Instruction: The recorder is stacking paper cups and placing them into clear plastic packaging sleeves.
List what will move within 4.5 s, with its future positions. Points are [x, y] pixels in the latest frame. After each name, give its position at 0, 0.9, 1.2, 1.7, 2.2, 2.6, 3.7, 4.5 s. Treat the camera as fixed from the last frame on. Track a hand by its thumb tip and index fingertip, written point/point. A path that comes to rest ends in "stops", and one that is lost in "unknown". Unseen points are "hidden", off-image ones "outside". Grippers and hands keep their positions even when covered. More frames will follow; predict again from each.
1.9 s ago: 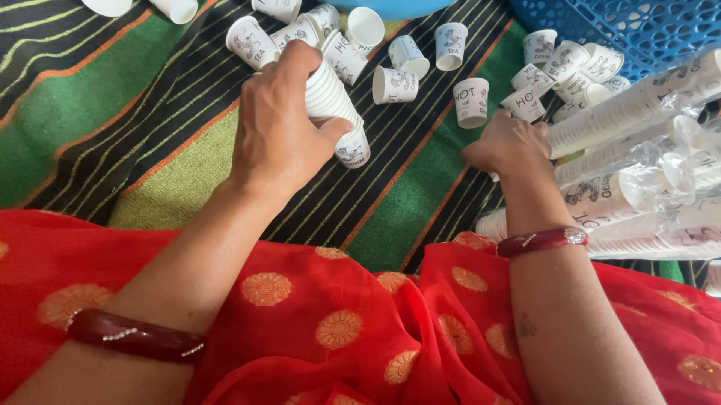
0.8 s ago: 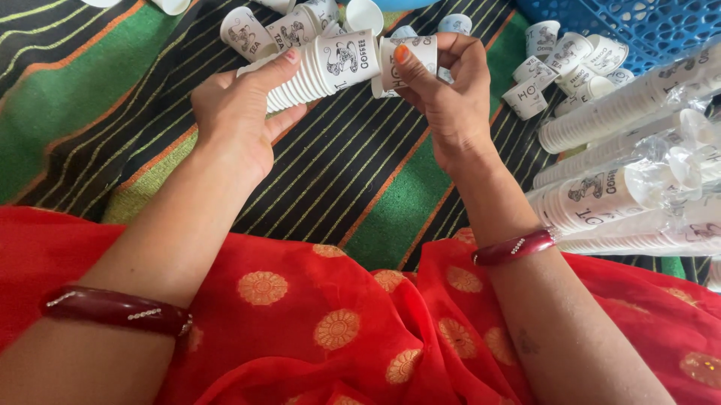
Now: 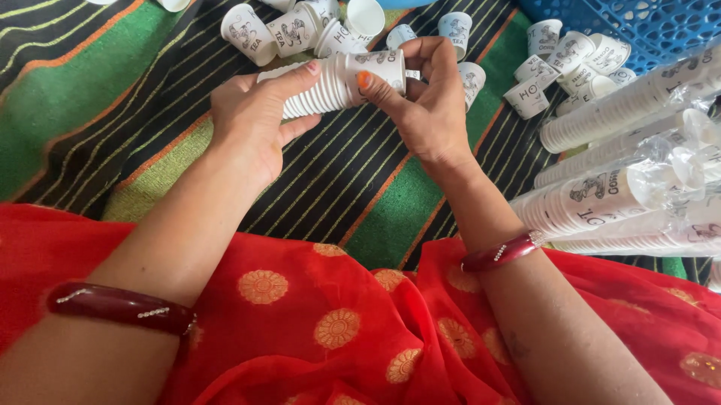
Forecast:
stack of nested paper cups: [329, 84] [333, 80] [334, 81] [333, 84] [327, 82] [320, 78] [328, 67] [329, 72]
white printed paper cup: [470, 82] [470, 82] [437, 62] [449, 85] [448, 83] [428, 41] hidden hidden
white printed paper cup: [401, 79] [401, 79] [401, 79] [401, 79] [401, 79] [401, 79] [401, 79] [419, 72]
left hand: [310, 68]/[294, 71] [309, 65]/[292, 68] [312, 66]/[297, 69] [314, 69]/[301, 70] [308, 67]/[293, 69] [298, 63]/[284, 68] stops
right hand: [367, 76]/[401, 52] [426, 106]/[460, 74] [402, 121]/[421, 66] [422, 120]/[449, 79] [436, 86]/[459, 59] [475, 24]/[422, 35] [381, 110]/[388, 62] [404, 85]/[432, 58]

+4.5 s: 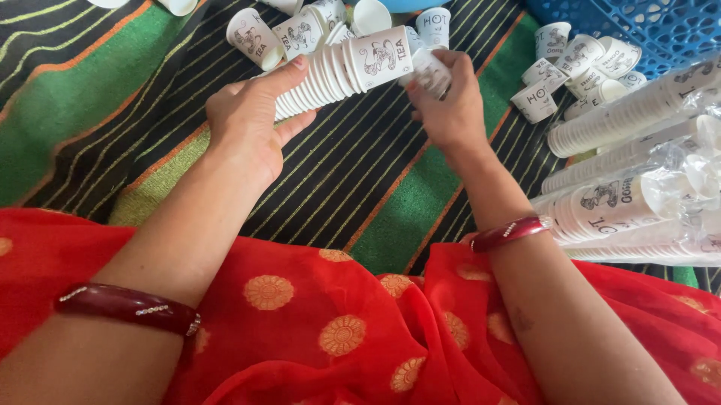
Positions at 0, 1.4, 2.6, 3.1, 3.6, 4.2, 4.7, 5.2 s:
stack of nested paper cups: [336, 72] [333, 85] [303, 29] [311, 25] [319, 23] [312, 14] [306, 19] [313, 12]
white printed paper cup: [430, 74] [388, 76] hidden hidden hidden hidden hidden hidden
white printed paper cup: [415, 43] [415, 43] [403, 118] [364, 239] stops
white printed paper cup: [433, 27] [433, 27] [363, 93] [354, 105] stops
white printed paper cup: [346, 39] [346, 39] [315, 95] [180, 112] stops
white printed paper cup: [552, 39] [552, 39] [552, 39] [513, 40] [474, 41] [378, 96] stops
white printed paper cup: [534, 102] [534, 102] [534, 102] [534, 102] [517, 121] [528, 122] stops
white printed paper cup: [580, 55] [580, 55] [580, 55] hidden hidden [502, 39] [371, 101] [371, 101]
white printed paper cup: hidden hidden hidden hidden hidden hidden [522, 21] [428, 49]
left hand: [300, 64]/[290, 70] [304, 71]/[288, 75] [254, 32]/[248, 43] [263, 26]/[255, 38] [269, 20]/[257, 36] [263, 14]/[250, 34] [257, 13]/[243, 35] [261, 8]/[252, 33]
right hand: [411, 85]/[439, 58] [397, 71]/[390, 40] [374, 92]/[383, 80] [540, 23]/[599, 10] [506, 37]/[514, 54] [558, 9]/[615, 18] [567, 16]/outside [546, 4]/[580, 26]

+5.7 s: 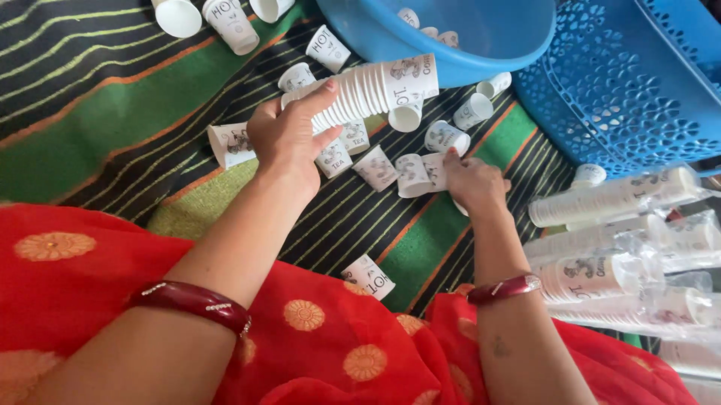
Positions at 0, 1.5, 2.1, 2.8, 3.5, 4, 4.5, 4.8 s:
stack of nested paper cups: [363, 92] [380, 118] [384, 116] [386, 115] [383, 111] [383, 108] [394, 112] [392, 110]
white printed paper cup: [462, 202] [479, 126] [436, 116] hidden hidden hidden hidden hidden
white printed paper cup: [435, 171] [435, 171] [435, 171] [444, 171] [489, 119] [492, 121] [449, 121] hidden
left hand: [330, 82]/[308, 90] [355, 104]/[331, 103] [353, 102]/[331, 104] [352, 100]/[331, 103] [351, 96]/[328, 101] [350, 94]/[329, 101] [356, 101]/[333, 102] [350, 97]/[328, 100]
right hand: [453, 149]/[466, 166] [479, 124]/[471, 105] [421, 151]/[441, 109] [429, 179]/[453, 152] [489, 127]/[502, 102] [485, 122]/[499, 95] [427, 135]/[458, 85] [379, 185]/[398, 155]

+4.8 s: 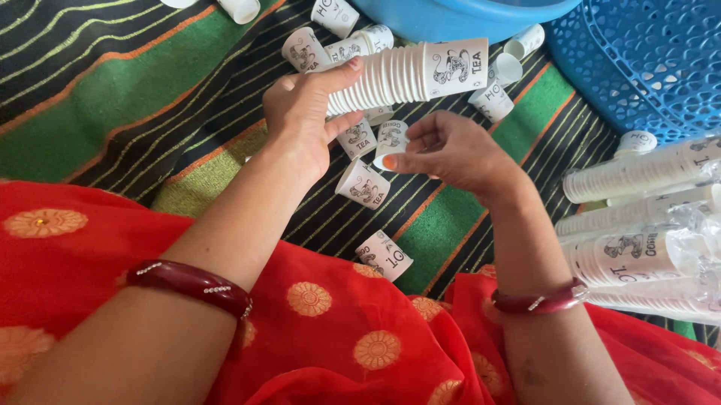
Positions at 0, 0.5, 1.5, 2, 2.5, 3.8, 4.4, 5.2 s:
stack of nested paper cups: [401, 75] [402, 79] [401, 68] [396, 72] [414, 80] [407, 75] [408, 81] [414, 68]
white printed paper cup: [384, 255] [384, 255] [384, 255] [384, 255] [384, 255] [483, 132] [521, 71] hidden
white printed paper cup: [363, 183] [357, 194] [501, 86] [539, 65] [477, 71] hidden hidden hidden
white printed paper cup: [391, 143] [393, 138] [456, 107] stops
right hand: [389, 158]/[410, 127] [352, 204]/[373, 167] [475, 93]/[489, 60] [509, 73]/[534, 57] [451, 88]/[473, 47] [495, 112]/[485, 120] [550, 58]/[534, 60] [423, 137]/[447, 96]

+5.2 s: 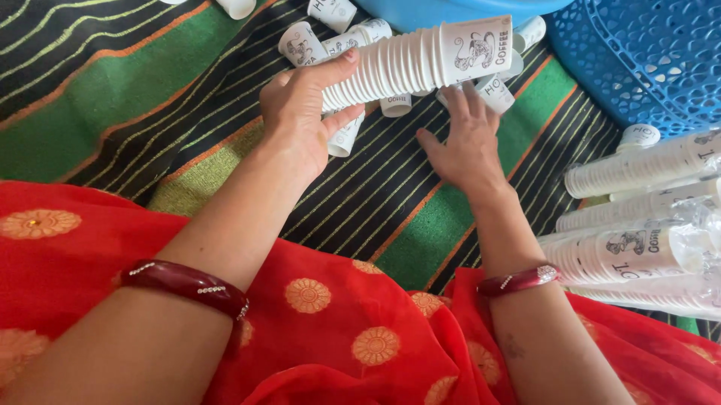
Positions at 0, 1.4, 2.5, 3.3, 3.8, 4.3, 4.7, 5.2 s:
stack of nested paper cups: [411, 62] [417, 69] [412, 75] [416, 43] [413, 44] [411, 50] [410, 55] [417, 65]
white printed paper cup: [448, 96] [535, 66] [547, 47] hidden hidden hidden hidden hidden
left hand: [350, 56]/[333, 62] [359, 58]/[337, 65] [355, 63]/[332, 70] [340, 42]/[334, 45] [338, 41]/[329, 45] [341, 50]/[325, 55] [341, 52]/[325, 58] [347, 57]/[327, 62]
right hand: [422, 132]/[446, 90] [547, 60]/[534, 59] [532, 62]/[543, 26] [330, 170]/[342, 106] [407, 96]/[415, 83] [557, 67]/[489, 45] [574, 73]/[509, 38] [595, 62]/[523, 29]

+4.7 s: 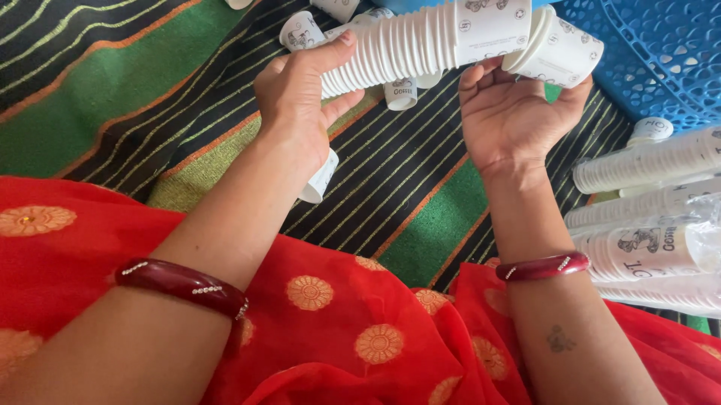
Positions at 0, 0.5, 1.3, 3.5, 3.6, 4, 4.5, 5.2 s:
stack of nested paper cups: [419, 43] [427, 54] [461, 80] [431, 125] [429, 130] stops
clear plastic sleeve: hidden hidden hidden hidden hidden [278, 148] [313, 180] [250, 128]
left hand: [348, 39]/[330, 46] [354, 45]/[333, 50] [378, 95]/[372, 114] unknown
right hand: [591, 63]/[524, 26] [615, 51]/[539, 16] [637, 31]/[489, 33] [538, 21]/[498, 13] [533, 23]/[494, 15] [532, 32]/[500, 0] [411, 171]/[430, 138] [328, 210]/[336, 192]

